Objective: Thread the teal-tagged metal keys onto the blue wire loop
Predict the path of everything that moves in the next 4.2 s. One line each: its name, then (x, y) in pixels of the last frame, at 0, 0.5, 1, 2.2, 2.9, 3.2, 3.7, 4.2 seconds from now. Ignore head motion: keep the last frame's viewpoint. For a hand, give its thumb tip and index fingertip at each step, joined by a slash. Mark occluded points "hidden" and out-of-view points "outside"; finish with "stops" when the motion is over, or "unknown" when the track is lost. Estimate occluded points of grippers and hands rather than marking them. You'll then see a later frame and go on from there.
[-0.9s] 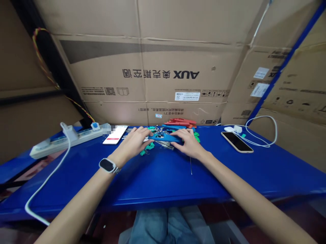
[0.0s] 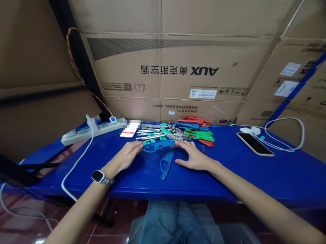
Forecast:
blue plastic handle shell with loop: (159, 145) (161, 151) (165, 160) stops
blue plastic handle shell with loop: (167, 163) (184, 144) (170, 146) stops
metal tube with wired mechanism: hidden hidden hidden (166, 133) (166, 140) (164, 143) (160, 150) (134, 157)
left hand: (145, 144)/(138, 154) (143, 148)/(136, 156) (154, 148)/(148, 154) (160, 129)/(165, 127) (160, 137)/(158, 140) (158, 142)/(156, 145) (155, 147)/(155, 145) (162, 157)/(161, 157)
right hand: (176, 161)/(172, 145) (185, 148)/(189, 144) (174, 151)/(176, 146) (176, 136)/(176, 135) (171, 146)/(173, 146) (170, 147)/(172, 148) (167, 155)/(169, 155) (165, 154)/(168, 156)

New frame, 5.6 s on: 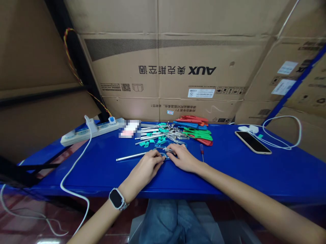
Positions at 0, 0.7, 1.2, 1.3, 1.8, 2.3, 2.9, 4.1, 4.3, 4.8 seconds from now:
metal tube with wired mechanism: (139, 155) (142, 150) (141, 153) (141, 152) (141, 153) (152, 154) (154, 153) (156, 153) stops
left hand: (164, 162)/(168, 162) (164, 159)/(167, 159) (164, 159)/(167, 160) (164, 159)/(167, 159) (165, 160)/(167, 155) (162, 152)/(165, 145) (157, 153)/(159, 153) (157, 152)/(157, 155) stops
right hand: (167, 153)/(167, 154) (173, 150)/(172, 150) (172, 155)/(170, 154) (172, 155)/(169, 153) (172, 155)/(169, 154) (173, 155)/(170, 154) (163, 155)/(162, 153) (165, 151)/(164, 153) stops

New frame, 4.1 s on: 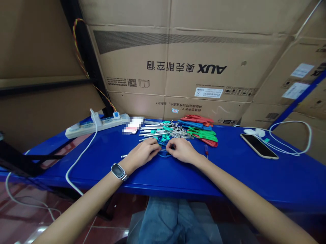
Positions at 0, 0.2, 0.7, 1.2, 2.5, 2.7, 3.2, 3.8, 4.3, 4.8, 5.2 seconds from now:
left hand: (161, 149)/(161, 153) (160, 151)/(161, 153) (161, 148)/(161, 151) (157, 150)/(160, 153) (156, 151)/(160, 151) (156, 151)/(161, 151) (154, 151)/(159, 151) (157, 152)/(159, 153) stops
right hand: (169, 150)/(167, 151) (169, 150)/(167, 151) (171, 149)/(168, 152) (172, 149)/(169, 152) (173, 150)/(172, 152) (174, 150)/(172, 152) (164, 151)/(164, 150) (162, 152)/(161, 155) (164, 152)/(160, 150) (166, 156)/(163, 154) (166, 157)/(163, 155)

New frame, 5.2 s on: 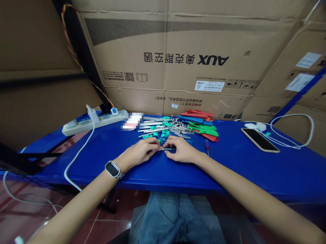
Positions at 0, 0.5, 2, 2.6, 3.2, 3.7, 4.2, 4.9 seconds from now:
left hand: (158, 149)/(160, 153) (160, 150)/(159, 153) (161, 151)/(166, 149) (162, 151)/(164, 152) (162, 151)/(164, 152) (161, 150)/(162, 152) (159, 148)/(160, 149) (155, 139)/(160, 137)
right hand: (166, 153)/(163, 150) (171, 148)/(167, 147) (173, 147)/(173, 149) (177, 147)/(174, 149) (175, 147)/(175, 149) (178, 147)/(174, 148) (172, 137)/(170, 139) (164, 133)/(166, 134)

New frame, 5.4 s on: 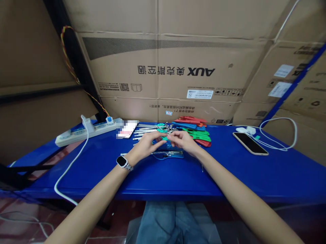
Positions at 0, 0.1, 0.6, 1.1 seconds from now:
left hand: (167, 141)/(169, 136) (166, 143)/(168, 137) (167, 147)/(169, 139) (166, 144)/(164, 144)

